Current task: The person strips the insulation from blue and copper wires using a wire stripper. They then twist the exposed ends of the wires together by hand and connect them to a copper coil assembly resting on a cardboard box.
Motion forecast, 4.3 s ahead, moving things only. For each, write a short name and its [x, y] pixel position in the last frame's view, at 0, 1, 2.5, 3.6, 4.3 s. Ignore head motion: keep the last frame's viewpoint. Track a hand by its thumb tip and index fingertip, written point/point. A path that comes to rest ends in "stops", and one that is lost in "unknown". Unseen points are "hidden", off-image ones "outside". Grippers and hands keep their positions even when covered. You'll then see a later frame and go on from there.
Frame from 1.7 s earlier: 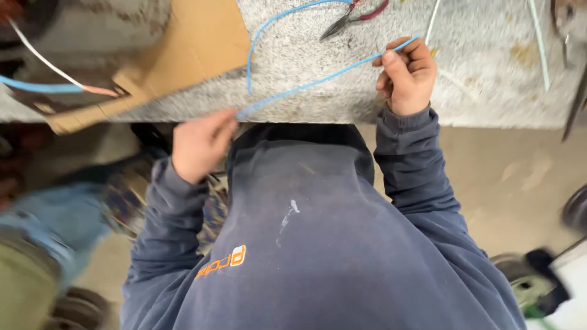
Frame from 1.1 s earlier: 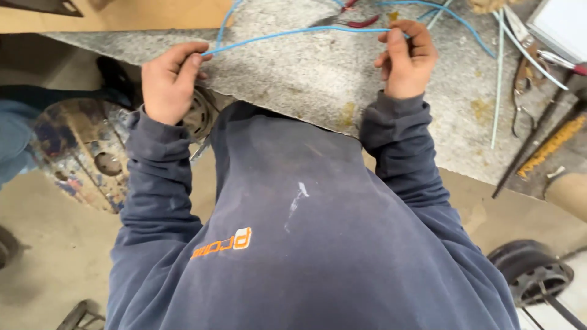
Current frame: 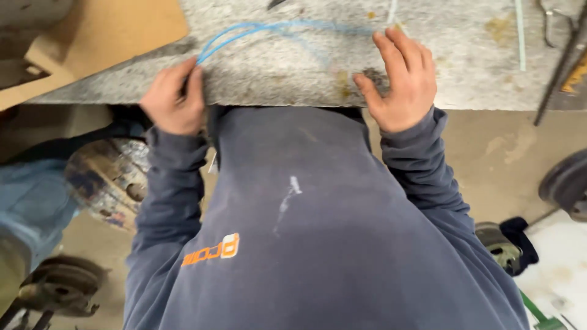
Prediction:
blue insulated wire: [289, 25] [256, 35] [199, 59] [313, 106] [275, 113]
blue insulated wire: [266, 28] [248, 31] [217, 66] stops
left hand: [195, 69]/[192, 60] [199, 80]/[189, 66] [187, 92]/[183, 73] [290, 115]/[298, 106] [259, 122]/[260, 120]
right hand: [356, 77]/[372, 44] [332, 51]/[332, 27] [346, 56]/[356, 39] [325, 100]/[326, 113] [392, 67]/[386, 70]

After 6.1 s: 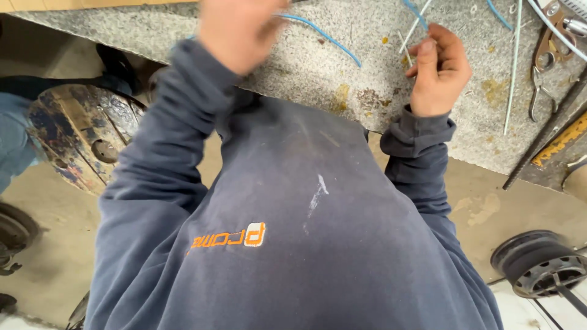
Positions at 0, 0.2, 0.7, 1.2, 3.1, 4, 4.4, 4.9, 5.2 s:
blue insulated wire: [413, 9] outside stops
blue insulated wire: [298, 19] [261, 15] [313, 27] [289, 13] [312, 30] [330, 63] [358, 81] [342, 85] [325, 75]
red and black wire cutters: hidden hidden hidden hidden outside [382, 60] [394, 73] [376, 103] [400, 80]
left hand: [292, 36]/[291, 26] [325, 45]/[330, 39] [305, 43]/[303, 36] [296, 73]/[296, 73] [297, 49]/[308, 49] [323, 83]/[332, 60] [346, 94]/[352, 84] [336, 100]/[343, 99] [306, 95]/[314, 93]
right hand: [428, 43]/[428, 32] [437, 54]/[459, 37] [365, 69]/[372, 54] [306, 82]/[310, 76] outside [383, 82]/[361, 51] [362, 85]/[360, 73] [344, 91]/[352, 81] [383, 74]/[384, 63]

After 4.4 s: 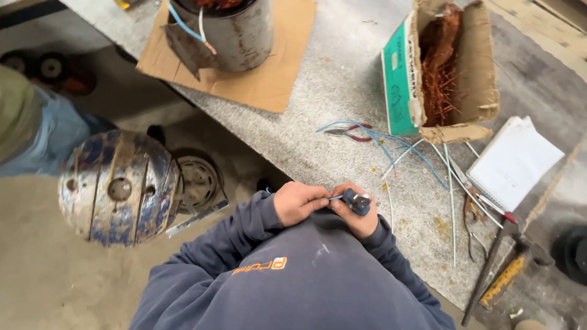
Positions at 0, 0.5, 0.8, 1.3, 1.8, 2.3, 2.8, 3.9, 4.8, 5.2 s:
blue insulated wire: [334, 198] [324, 196] [316, 185] [315, 195] [314, 197] [312, 198] [311, 198] [320, 205] [322, 216] [330, 218]
red and black wire cutters: [356, 202] [344, 211] [359, 202] [325, 199] [320, 195] [318, 195] [319, 196] [318, 195] [324, 209] [332, 206]
left hand: [325, 203]/[330, 200] [319, 203]/[322, 206] [302, 192]/[306, 194] [308, 198]/[312, 196] [306, 201]/[311, 197] [303, 202]/[309, 198] [303, 203]/[307, 198] [305, 204]/[304, 222] [314, 223]/[318, 215] [321, 227]/[328, 223]
right hand: [335, 203]/[335, 196] [325, 199]/[332, 193] [350, 197]/[351, 191] [319, 204]/[321, 187] [313, 201]/[317, 180] [312, 201]/[313, 177] [312, 200]/[316, 183] [309, 188]/[317, 181] [308, 213]/[314, 204] [322, 230]/[317, 208]

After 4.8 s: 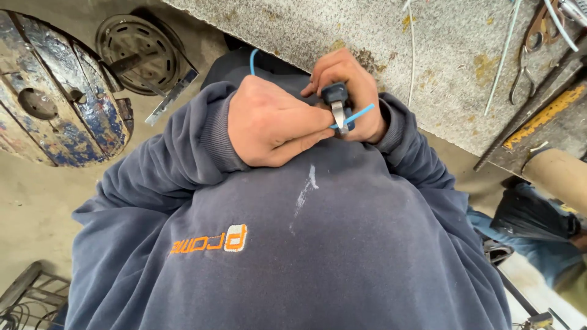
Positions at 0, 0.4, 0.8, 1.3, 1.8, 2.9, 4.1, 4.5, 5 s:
blue insulated wire: [334, 126] [347, 122] [366, 113] [370, 115] [372, 118] [338, 127] [382, 126] [289, 115] [298, 72]
red and black wire cutters: [337, 103] [355, 94] [381, 78] [390, 75] [394, 82] [449, 80] outside stops
left hand: [323, 136]/[326, 123] [335, 135]/[346, 127] [350, 128]/[366, 114] [353, 128]/[372, 113] [354, 132]/[374, 116] [322, 137]/[338, 123] [374, 138]/[372, 132] [288, 119]/[291, 112] [297, 89]/[295, 77]
right hand: [313, 101]/[320, 85] [338, 127]/[325, 90] [333, 110]/[339, 83] [341, 110]/[353, 83] [352, 112]/[365, 82] [422, 97]/[450, 46] [392, 135]/[417, 117] [507, 71]/[543, 57] [320, 90]/[313, 67]

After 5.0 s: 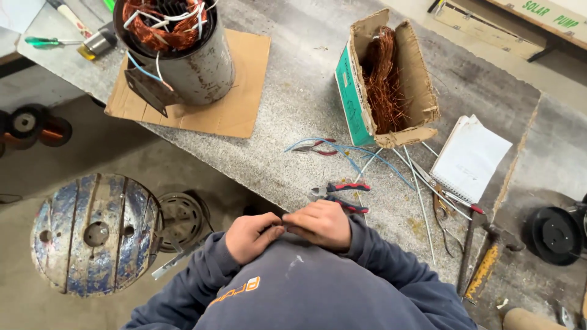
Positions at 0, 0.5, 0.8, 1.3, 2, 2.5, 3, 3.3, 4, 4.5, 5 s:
blue insulated wire: [282, 223] [265, 217] [302, 207] [222, 175] [181, 77] [153, 8] [164, 24] [166, 29] outside outside outside
left hand: [281, 233]/[281, 228] [265, 224]/[266, 221] [301, 216]/[302, 214] [218, 179]/[217, 176] outside [162, 17]/[168, 15] [155, 23]/[161, 20] [160, 31]/[164, 27] [157, 33]/[154, 27] [156, 33]/[150, 28] [157, 38]/[160, 33]
right hand: [293, 233]/[288, 218] [326, 208]/[327, 205] [311, 220]/[308, 205] [341, 186]/[343, 185] [197, 142]/[201, 138] [173, 48]/[180, 22] [168, 32]/[175, 24] [167, 33]/[174, 23] [171, 40]/[183, 45] [184, 48]/[181, 56] [177, 48]/[175, 55]

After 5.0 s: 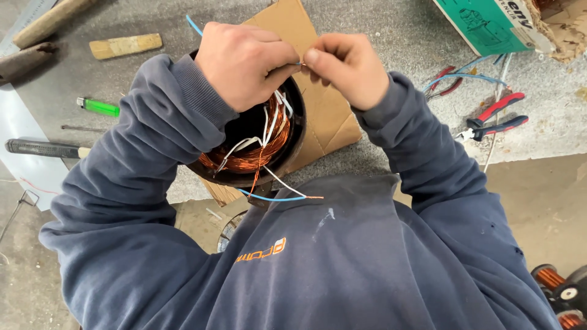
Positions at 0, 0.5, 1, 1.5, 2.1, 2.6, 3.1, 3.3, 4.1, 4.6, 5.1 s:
blue insulated wire: [196, 27] [202, 30] [202, 31] [205, 33] [207, 27] [206, 30] [215, 25] [212, 32] [215, 29] [212, 22] [220, 24]
left hand: [292, 70]/[289, 61] [295, 77]/[289, 70] [288, 83]/[287, 81] [293, 84]/[284, 82] [290, 85]/[285, 85] [289, 87]/[287, 86] [293, 84]/[289, 82] [294, 85]/[288, 85] [295, 84]/[293, 83] [295, 81]/[293, 82] [301, 85]/[292, 81]
right hand: [310, 60]/[306, 68] [310, 70]/[311, 60] [316, 74]/[313, 87] [309, 85]/[311, 77] [317, 87]/[324, 56] [321, 82]/[316, 94] [322, 77]/[322, 69] [318, 91]/[317, 91] [317, 87]/[322, 79] [337, 73]/[331, 96] [325, 79]/[324, 71]

